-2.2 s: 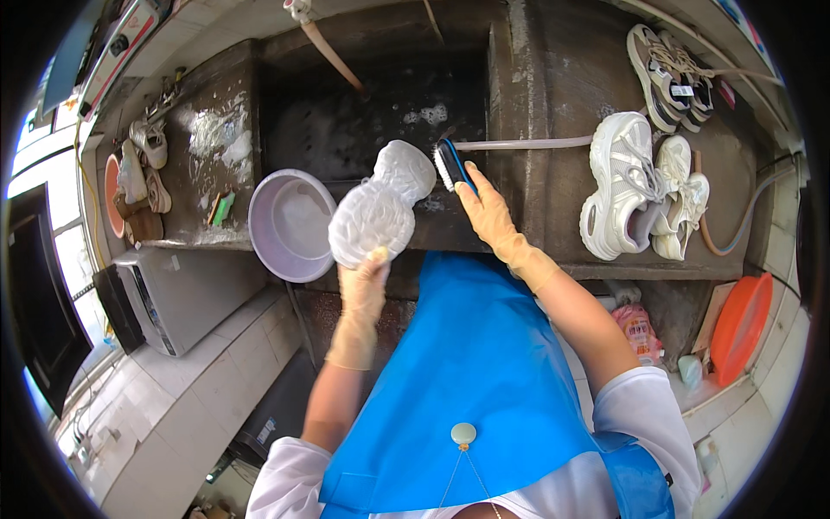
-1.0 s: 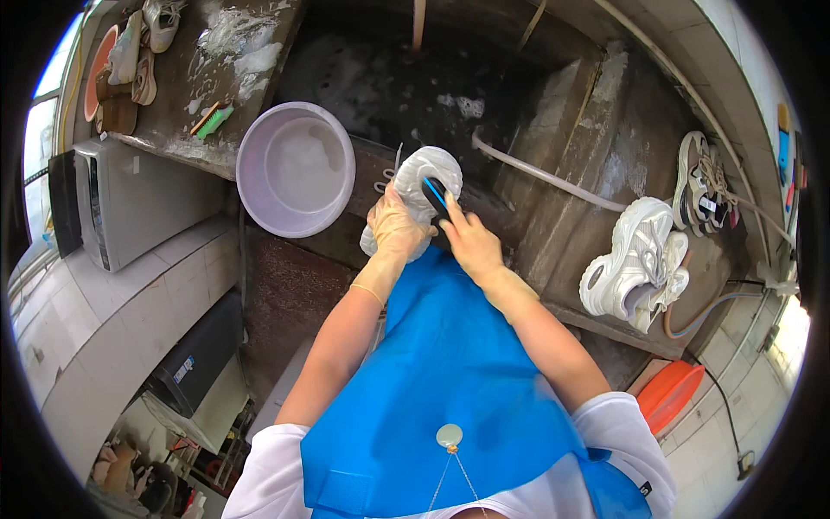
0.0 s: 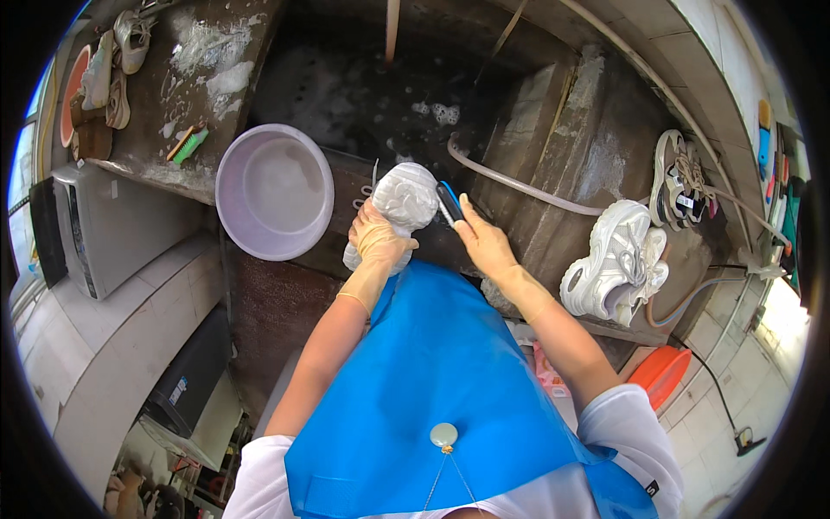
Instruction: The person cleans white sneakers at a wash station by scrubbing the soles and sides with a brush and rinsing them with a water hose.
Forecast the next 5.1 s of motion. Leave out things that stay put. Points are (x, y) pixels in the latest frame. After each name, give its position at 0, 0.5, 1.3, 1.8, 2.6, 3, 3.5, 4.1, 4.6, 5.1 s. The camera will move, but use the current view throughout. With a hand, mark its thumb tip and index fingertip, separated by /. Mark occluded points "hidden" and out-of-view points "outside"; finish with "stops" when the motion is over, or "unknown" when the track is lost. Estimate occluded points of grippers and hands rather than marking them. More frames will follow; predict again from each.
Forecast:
blue and black scrub brush: (450, 205) (387, 164) (438, 194) (426, 213) (425, 242) (422, 231) (372, 160) (432, 166) (439, 176) (397, 148)
right hand: (449, 214)/(454, 183) (408, 197)/(412, 162) (436, 226)/(453, 200) (416, 239)/(437, 214) (419, 249)/(432, 218) (419, 246)/(421, 214) (392, 191)/(388, 161) (435, 162)/(429, 162) (447, 182)/(450, 171) (415, 168)/(419, 147)

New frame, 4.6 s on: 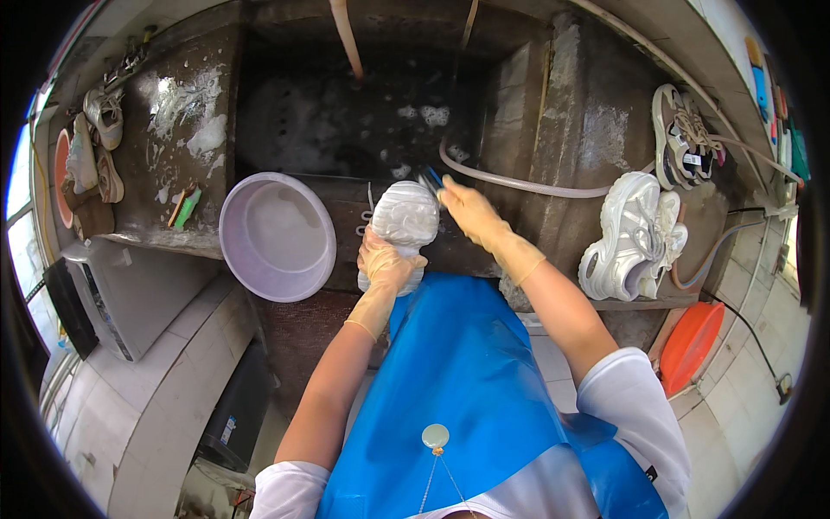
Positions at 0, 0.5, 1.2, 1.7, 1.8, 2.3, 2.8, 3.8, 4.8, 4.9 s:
white chunky sneaker: (401, 228) (397, 228) (397, 226) (394, 226) (392, 225) (385, 235) (387, 253) (609, 114) (600, 133) (600, 133)
white chunky sneaker: (622, 237) (622, 237) (622, 237) (622, 237) (622, 237) (622, 237) (622, 237) (622, 237) (553, 329) (470, 327)
blue and black scrub brush: (434, 186) (386, 167) (436, 203) (435, 234) (422, 182) (542, 215) (592, 262) (616, 291) (679, 264) (662, 245)
left hand: (421, 260)/(378, 225) (420, 260)/(373, 222) (417, 258)/(368, 218) (415, 258)/(360, 217) (416, 257)/(359, 216) (392, 220)/(389, 163) (381, 253)/(379, 195) (555, 137)/(595, 137) (511, 353)/(508, 327) (435, 343)/(436, 333)
right hand: (443, 191)/(445, 177) (408, 185)/(408, 161) (435, 239)/(450, 205) (429, 247)/(446, 212) (424, 224)/(440, 189) (542, 250)/(557, 213) (583, 289)/(597, 260) (610, 317)/(614, 292) (662, 291)/(674, 266) (647, 279)/(661, 248)

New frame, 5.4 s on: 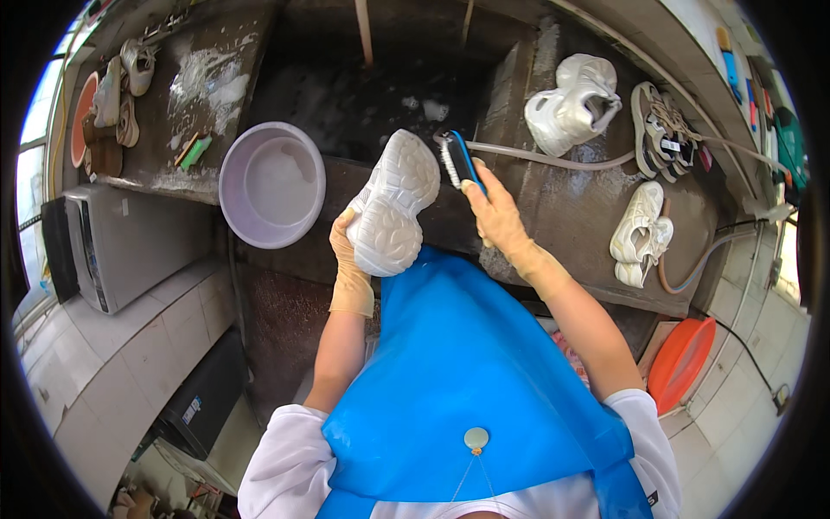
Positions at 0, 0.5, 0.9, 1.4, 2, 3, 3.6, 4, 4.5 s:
white chunky sneaker: (393, 204) (374, 208) (369, 200) (384, 199) (381, 202) stops
blue and black scrub brush: (458, 162) (410, 182) (389, 172) (370, 138) (406, 160) (388, 177) (423, 206) (383, 180) (386, 190)
left hand: (349, 212)/(377, 193) (343, 231)/(332, 218) (396, 228)/(348, 174) (397, 228)/(353, 175) (399, 234)/(354, 182) (400, 233)/(358, 183) stops
right hand: (467, 186)/(470, 167) (412, 202)/(421, 173) (398, 188)/(402, 159) (386, 148)/(385, 131) (410, 163)/(410, 148) (398, 195)/(394, 162) (420, 213)/(418, 182) (395, 198)/(392, 170) (401, 211)/(397, 180)

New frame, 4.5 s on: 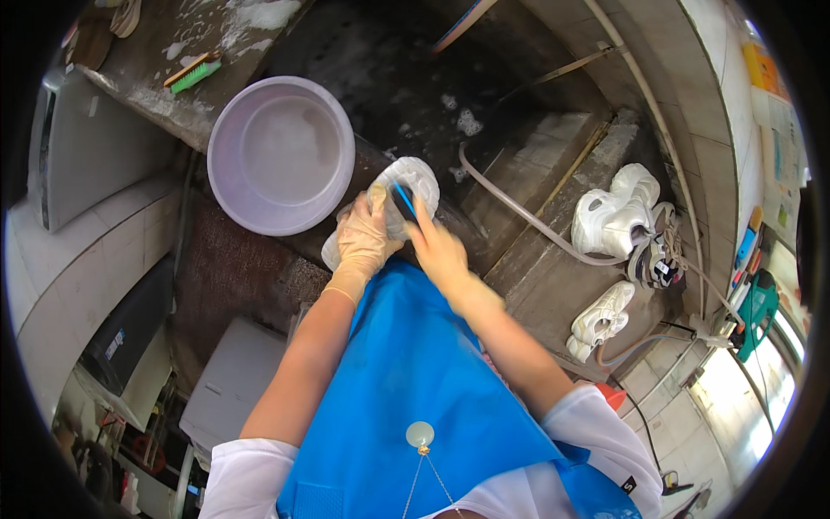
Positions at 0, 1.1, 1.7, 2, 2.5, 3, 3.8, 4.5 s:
blue and black scrub brush: (405, 204) (427, 233) (426, 228) (427, 220) (420, 244) (414, 247) (393, 193) (432, 230)
left hand: (397, 242)/(379, 186) (390, 242)/(369, 183) (387, 241)/(369, 179) (385, 239)/(363, 178) (388, 237)/(368, 178) (386, 234)/(368, 176) (394, 236)/(371, 177) (396, 238)/(373, 184)
right hand: (412, 232)/(421, 199) (427, 257)/(442, 233) (421, 246)/(440, 224) (419, 237)/(442, 214) (414, 262)/(433, 238) (412, 268)/(424, 242) (395, 222)/(408, 190) (431, 251)/(445, 220)

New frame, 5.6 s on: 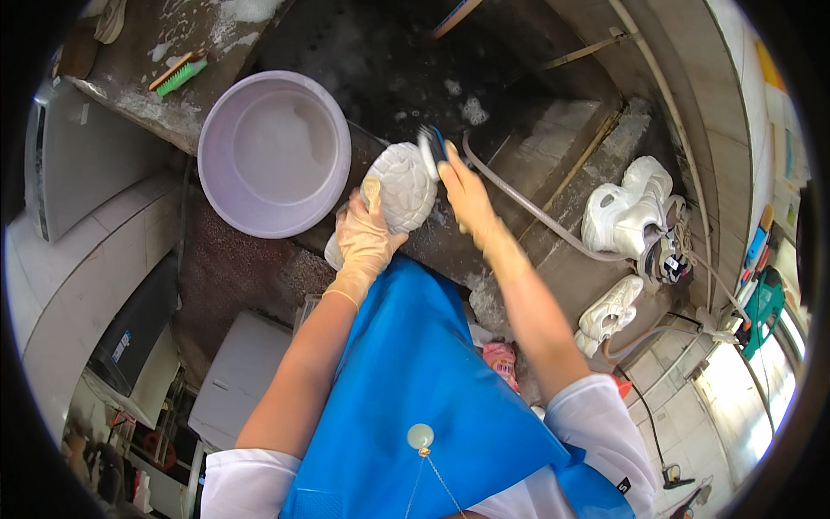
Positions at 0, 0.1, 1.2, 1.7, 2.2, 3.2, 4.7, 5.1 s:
blue and black scrub brush: (433, 152) (413, 137) (395, 130) (436, 181) (382, 157) (405, 213) (400, 160) (404, 129)
left hand: (397, 236)/(372, 184) (397, 238)/(370, 182) (394, 241)/(367, 185) (397, 239)/(370, 182) (402, 234)/(376, 175) (392, 272)/(351, 205) (389, 267)/(361, 201) (389, 267)/(359, 201)
right hand: (439, 171)/(445, 149) (435, 153)/(433, 136) (413, 138)/(410, 128) (434, 196)/(435, 161) (398, 190)/(401, 150) (411, 240)/(418, 200) (404, 187)/(416, 146) (409, 156)/(420, 121)

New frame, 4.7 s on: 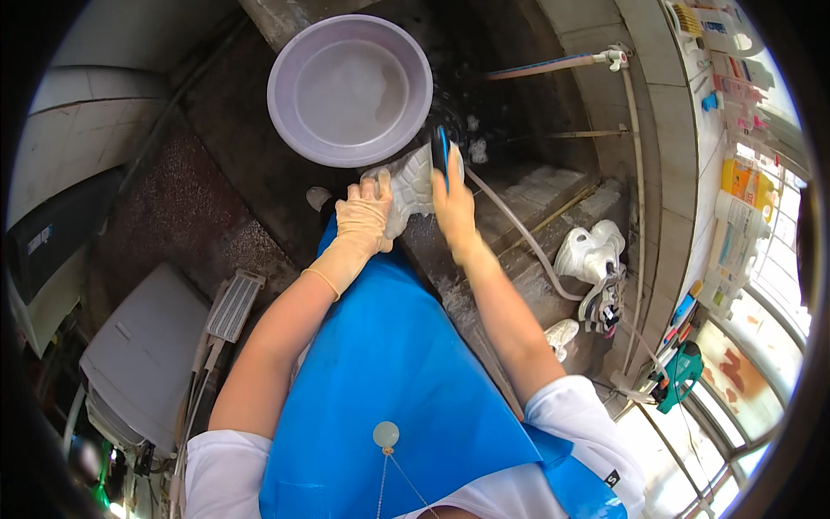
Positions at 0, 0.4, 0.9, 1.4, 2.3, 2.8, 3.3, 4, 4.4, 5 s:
blue and black scrub brush: (440, 152) (448, 131) (444, 196) (411, 173) (437, 219) (466, 231) (373, 106) (392, 171) stops
left hand: (381, 245)/(382, 175) (382, 245)/(381, 173) (375, 249)/(370, 176) (376, 245)/(375, 172) (376, 247)/(374, 175) (372, 239)/(357, 172) (362, 221)/(342, 185) (390, 211)/(372, 179) (383, 214)/(364, 182) (381, 211)/(365, 182)
right hand: (435, 174)/(455, 147) (445, 153)/(461, 131) (436, 217)/(454, 191) (405, 202)/(428, 170) (432, 239)/(450, 207) (461, 251)/(483, 225) (375, 125)/(388, 115) (395, 202)/(405, 169) (394, 197)/(403, 166) (390, 206)/(401, 171)

